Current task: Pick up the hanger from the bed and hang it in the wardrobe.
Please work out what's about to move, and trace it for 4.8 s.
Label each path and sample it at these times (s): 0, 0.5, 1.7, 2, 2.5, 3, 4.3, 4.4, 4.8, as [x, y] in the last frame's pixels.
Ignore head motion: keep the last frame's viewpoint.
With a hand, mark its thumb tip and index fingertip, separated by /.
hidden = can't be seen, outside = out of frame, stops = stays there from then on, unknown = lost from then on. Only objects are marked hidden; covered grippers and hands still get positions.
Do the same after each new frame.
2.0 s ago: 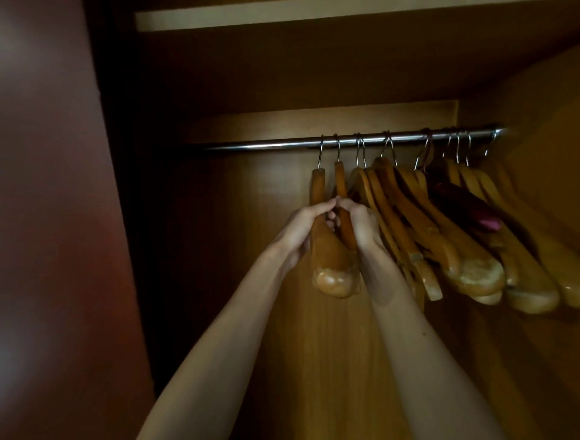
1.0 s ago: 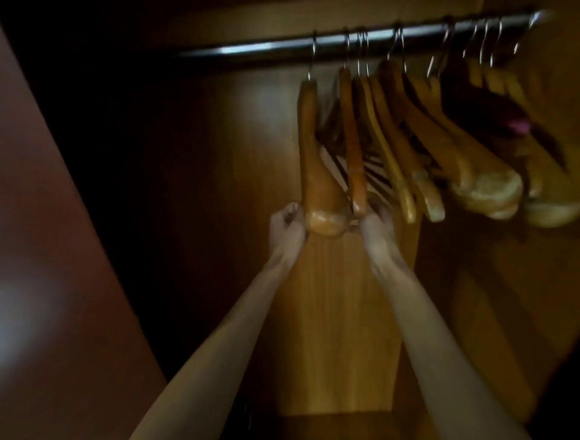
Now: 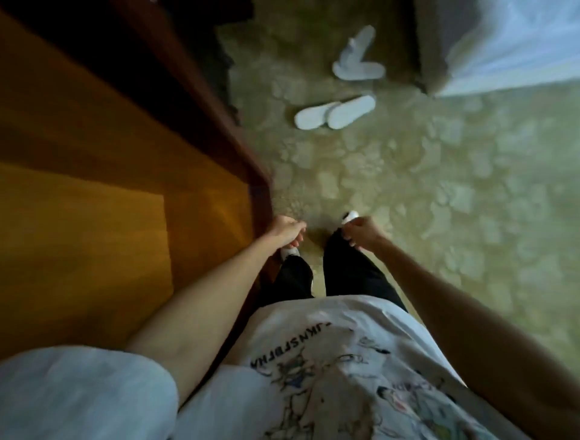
left hand: [302, 227]/[303, 235] [426, 232]/[424, 238] outside outside outside outside outside outside outside
right hand: [347, 233]/[346, 241] [449, 318]/[440, 320] outside outside outside outside outside outside outside

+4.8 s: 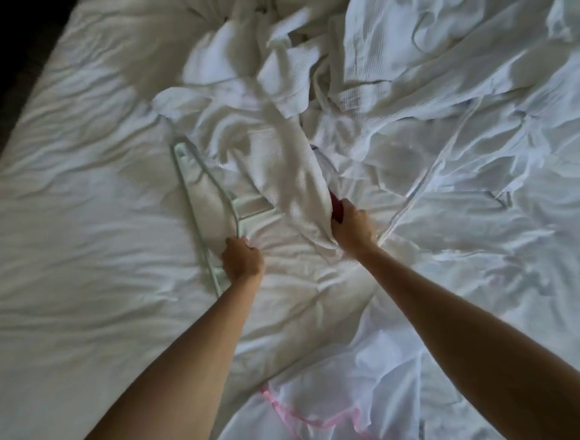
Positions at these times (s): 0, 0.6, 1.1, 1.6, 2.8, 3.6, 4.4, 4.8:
pale green plastic hanger: [213, 218] [219, 309] [235, 318] outside hidden hidden hidden hidden
dark red padded hanger: [334, 205] [349, 283] [357, 288] outside hidden hidden hidden hidden
left hand: [242, 242]/[240, 244] [249, 323]/[249, 325] [269, 329]/[263, 356] outside unknown
right hand: [336, 216]/[339, 213] [340, 342]/[351, 338] [344, 310]/[346, 318] outside unknown

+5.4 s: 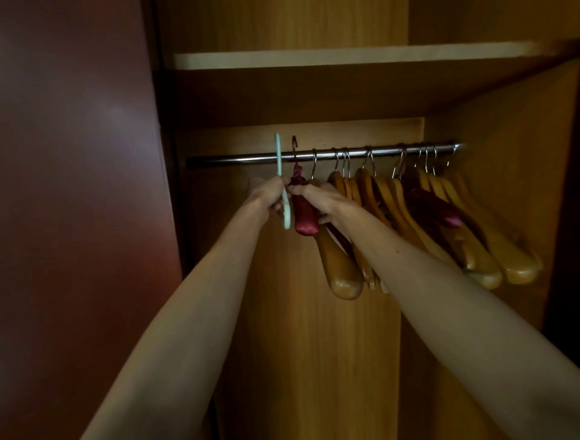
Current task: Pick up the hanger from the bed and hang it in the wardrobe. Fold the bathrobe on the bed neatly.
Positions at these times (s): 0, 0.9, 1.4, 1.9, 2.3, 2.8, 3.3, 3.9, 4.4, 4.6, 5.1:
pale green plastic hanger: [284, 189] [283, 211] hidden hidden hidden hidden hidden hidden hidden hidden hidden
left hand: [287, 181]/[290, 189] [280, 206]/[281, 214] [306, 354]/[309, 354] outside outside outside unknown
right hand: [289, 186]/[298, 194] [295, 203]/[307, 218] [329, 376]/[332, 372] outside outside unknown

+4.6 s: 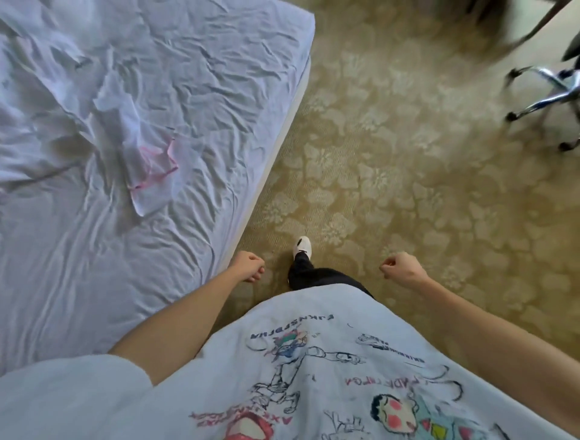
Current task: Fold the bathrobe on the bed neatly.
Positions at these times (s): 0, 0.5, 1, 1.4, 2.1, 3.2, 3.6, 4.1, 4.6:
white bathrobe with red logo: [41, 63] [41, 63] [41, 63] [41, 63] [41, 63] outside [32, 17] [153, 58] [151, 50]
left hand: [260, 265]/[263, 270] [238, 188]/[242, 191] [230, 87]/[235, 88] [208, 43]/[212, 44] outside [38, 41]/[44, 51] [97, 24]/[108, 40] [212, 51]/[221, 66] [174, 70]/[170, 75]
right hand: [385, 269]/[384, 276] [280, 118]/[278, 126] [275, 29]/[277, 36] outside outside [49, 17]/[54, 22] [103, 4]/[108, 1] [223, 35]/[226, 38] [172, 44]/[170, 41]

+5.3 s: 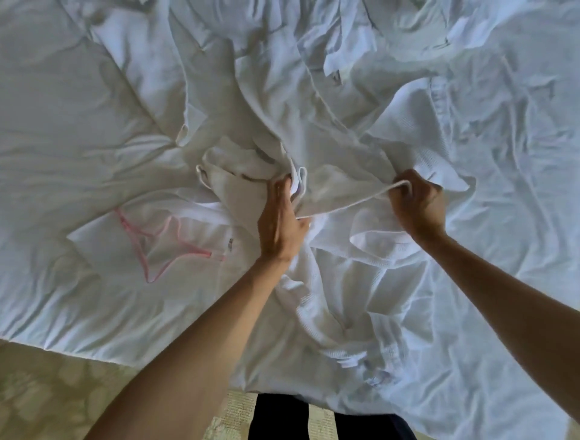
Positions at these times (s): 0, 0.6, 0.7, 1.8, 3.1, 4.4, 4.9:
white bathrobe with red logo: [335, 218] [356, 226] [354, 228] [358, 230] [368, 226] [357, 232] [370, 238]
left hand: [307, 219]/[294, 184] [415, 311]/[399, 266] [388, 296]/[382, 276] [351, 264]/[363, 253] [401, 253]/[381, 246] [293, 312]/[292, 313] [359, 246]/[342, 239]
right hand: [400, 185]/[397, 186] [524, 311]/[510, 306] [538, 315]/[526, 307] [496, 292]/[469, 274] [510, 270]/[505, 258] [496, 284]/[492, 274] [530, 292]/[542, 283]

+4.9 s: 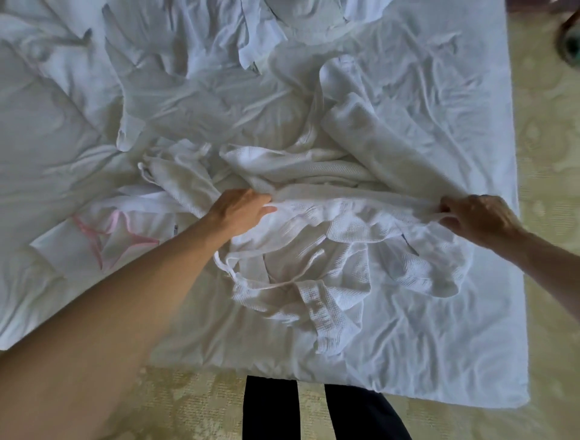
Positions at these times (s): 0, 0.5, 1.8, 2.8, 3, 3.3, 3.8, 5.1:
white bathrobe with red logo: [331, 218] [358, 59] hidden hidden outside outside [383, 141] [339, 180]
left hand: [275, 207]/[262, 204] outside unknown
right hand: [446, 226]/[453, 214] outside unknown

